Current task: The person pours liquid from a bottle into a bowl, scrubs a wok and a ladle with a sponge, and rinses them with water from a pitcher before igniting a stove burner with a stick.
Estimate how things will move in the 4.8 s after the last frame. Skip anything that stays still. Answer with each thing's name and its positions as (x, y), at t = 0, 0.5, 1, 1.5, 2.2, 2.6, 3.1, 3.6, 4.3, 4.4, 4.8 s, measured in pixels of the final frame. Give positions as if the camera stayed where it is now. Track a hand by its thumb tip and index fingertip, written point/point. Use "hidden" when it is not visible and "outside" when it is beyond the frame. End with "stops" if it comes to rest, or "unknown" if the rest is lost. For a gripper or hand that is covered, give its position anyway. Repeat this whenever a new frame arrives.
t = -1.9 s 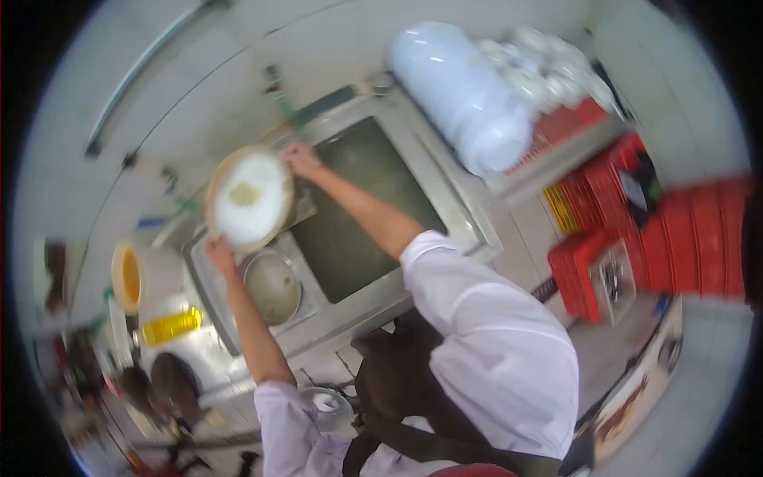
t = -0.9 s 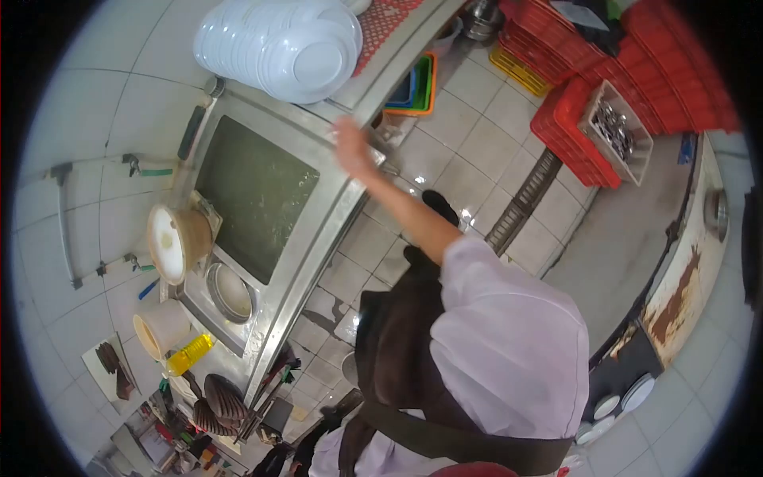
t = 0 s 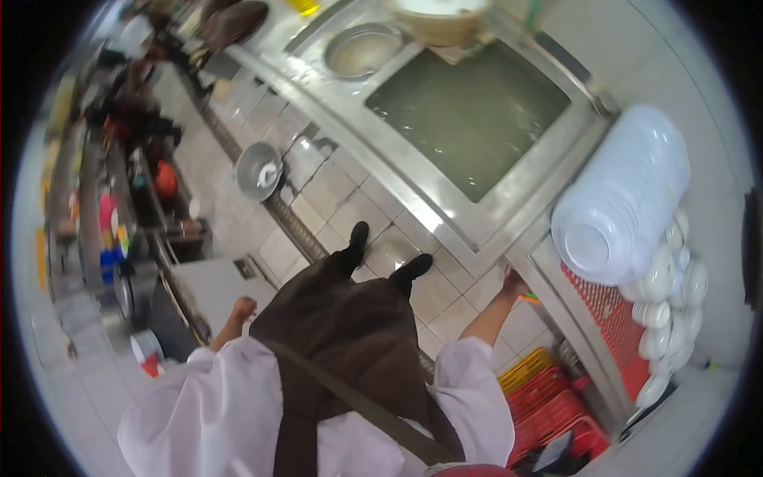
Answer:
translucent plastic pitcher: hidden (503, 342) (505, 105) (465, 108) (426, 82) (338, 52) (224, 121) (254, 163) (269, 165) stops
left hand: (255, 299)/(256, 301) (286, 298)/(289, 298) (253, 232)/(257, 237) (254, 220)/(256, 225) (263, 214)/(263, 218) (252, 200)/(256, 202) (236, 182)/(239, 185) (270, 176)/(278, 181) (275, 177)/(278, 177) (280, 184)/(285, 185) (277, 186)/(273, 190)
right hand: (544, 272)/(540, 256) (522, 327)/(513, 317) (466, 135)/(477, 135) (440, 138)/(448, 136) (424, 91)/(425, 105) (338, 79)/(346, 87) (227, 133)/(234, 132) (256, 168)/(262, 170) (268, 169)/(275, 169) (267, 172)/(275, 172) (264, 178)/(270, 178)

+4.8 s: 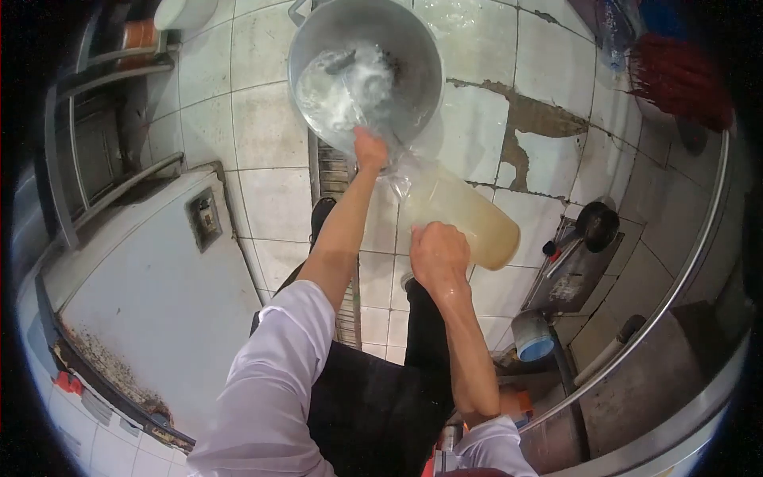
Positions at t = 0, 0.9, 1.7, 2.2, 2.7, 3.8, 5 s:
translucent plastic pitcher: (460, 217) (492, 195) (541, 316) (496, 464) outside outside (569, 350)
large silver wok: (365, 74) (356, 75) (370, 74) (356, 104) (381, 84) (508, 388) (546, 167)
long metal spatula ladle: (353, 95) (344, 118) (409, 114) (412, 45) hidden (653, 341) (557, 89)
left hand: (379, 132)/(362, 124) (357, 161)/(361, 161) (418, 163)/(405, 162) (323, 58)/(322, 60) unknown
right hand: (416, 226)/(428, 240) (443, 221)/(456, 235) (540, 354)/(525, 367) outside outside outside (583, 355)/(567, 361)

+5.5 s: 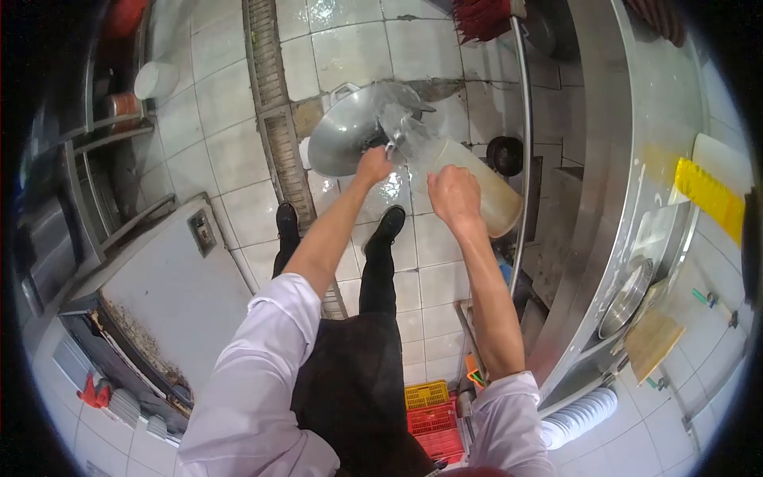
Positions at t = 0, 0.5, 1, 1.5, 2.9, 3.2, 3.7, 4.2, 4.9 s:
translucent plastic pitcher: (477, 191) (455, 199) (464, 280) (560, 453) (613, 428) (629, 438) (507, 296) (473, 258) (484, 242)
large silver wok: (364, 126) (347, 140) (335, 139) (355, 150) (426, 166) (448, 184) (398, 156) (410, 152) (404, 127)
long metal spatula ladle: (399, 129) (360, 170) (344, 159) (304, 108) (354, 69) (441, 92) (433, 141) (416, 149) (413, 119)
left hand: (391, 155)/(384, 151) (351, 198)/(349, 191) (334, 186)/(328, 183) (316, 145)/(312, 149) (301, 25)/(336, 0) (423, 46)/(442, 40) (427, 138)/(431, 126) (395, 132)/(391, 133) (373, 114)/(376, 113)
right hand: (435, 173)/(445, 182) (416, 202)/(423, 209) (481, 293)/(479, 305) outside (608, 439)/(598, 442) (626, 443)/(609, 447) (519, 298)/(507, 300) (478, 237)/(478, 249) (473, 203)/(475, 216)

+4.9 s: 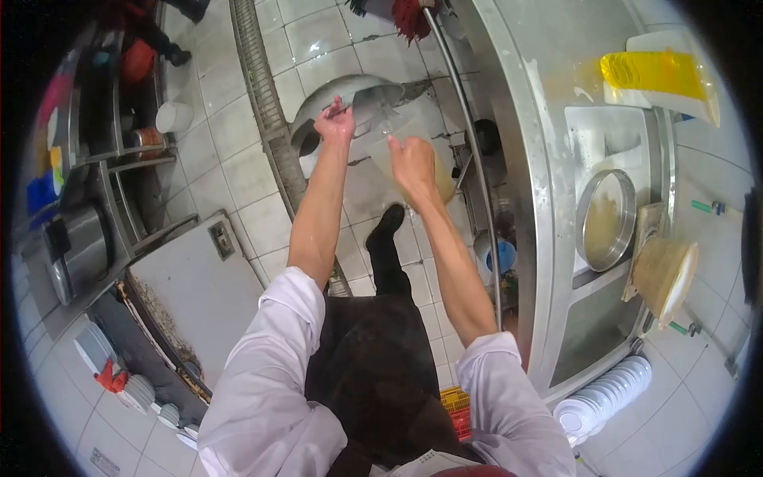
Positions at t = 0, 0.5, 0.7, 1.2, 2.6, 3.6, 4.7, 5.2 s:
translucent plastic pitcher: (411, 167) (426, 175) (441, 219) (423, 365) (538, 466) (557, 412) stops
large silver wok: (352, 110) (288, 134) (274, 149) (274, 185) (233, 277) (282, 393) (432, 147) hidden
long metal spatula ladle: (358, 103) (277, 125) (243, 133) (220, 104) (58, 298) (239, 387) (255, 406) (66, 389)
left hand: (327, 105)/(328, 103) (273, 118)/(272, 119) (278, 127)/(276, 132) (238, 180)/(240, 186) (159, 303)/(157, 287) (292, 402)/(289, 395) (304, 430)/(307, 423) (132, 385)/(126, 381)
right hand: (391, 137)/(402, 151) (380, 144)/(390, 151) (404, 185)/(410, 190) (451, 356)/(446, 363) outside (531, 372)/(521, 343) (533, 249)/(546, 222) unknown

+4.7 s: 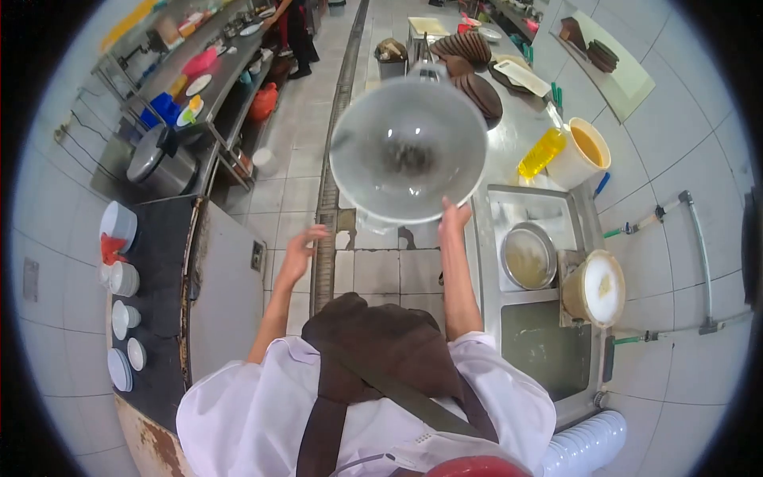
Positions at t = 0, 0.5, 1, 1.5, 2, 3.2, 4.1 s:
large silver wok: (409, 150) (461, 3) outside outside outside outside outside
long metal spatula ladle: (330, 185) (232, 141) (296, 68) (290, 128) (258, 105) outside hidden
left hand: (311, 250)/(324, 234) (272, 162)/(273, 158) (316, 73)/(317, 74) (297, 123)/(295, 126) (270, 92)/(273, 90) outside (336, 18)/(335, 21)
right hand: (443, 197)/(450, 191) (499, 58)/(505, 60) (515, 11)/(521, 15) outside outside outside outside

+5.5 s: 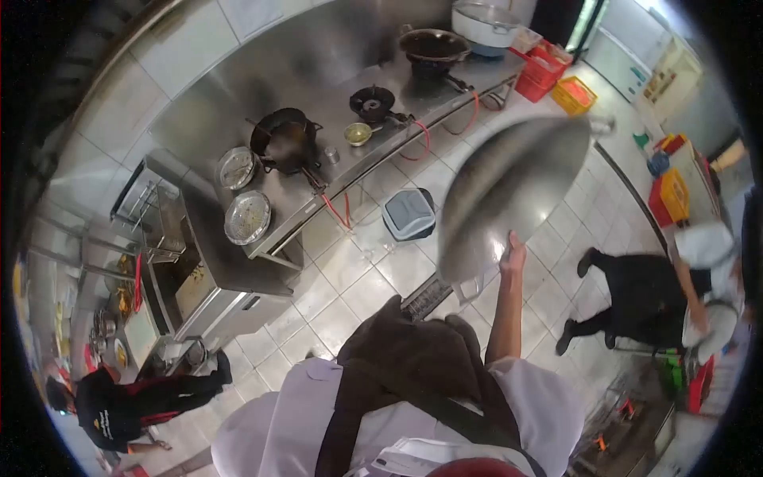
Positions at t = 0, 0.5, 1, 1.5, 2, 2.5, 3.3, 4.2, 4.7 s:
large silver wok: (513, 197) (369, 86) (371, 83) (372, 82) (372, 82) (372, 82) (372, 82) (372, 82) hidden
long metal spatula ladle: hidden (358, 312) (439, 284) (429, 237) (391, 111) (374, 95) (374, 95) (374, 95) hidden
left hand: (319, 354)/(319, 364) (378, 324)/(382, 330) (448, 303)/(462, 307) (453, 240)/(464, 246) (420, 103)/(423, 105) (419, 137)/(416, 143) (454, 145)/(452, 149) (468, 95)/(461, 94) (466, 97)/(461, 97)
right hand: (512, 227)/(512, 220) (403, 110)/(403, 109) (377, 107)/(376, 117) (476, 164)/(480, 166) (542, 161)/(543, 165) (530, 158)/(529, 161) (455, 40)/(457, 35) (488, 88)/(486, 88) (466, 94)/(463, 93)

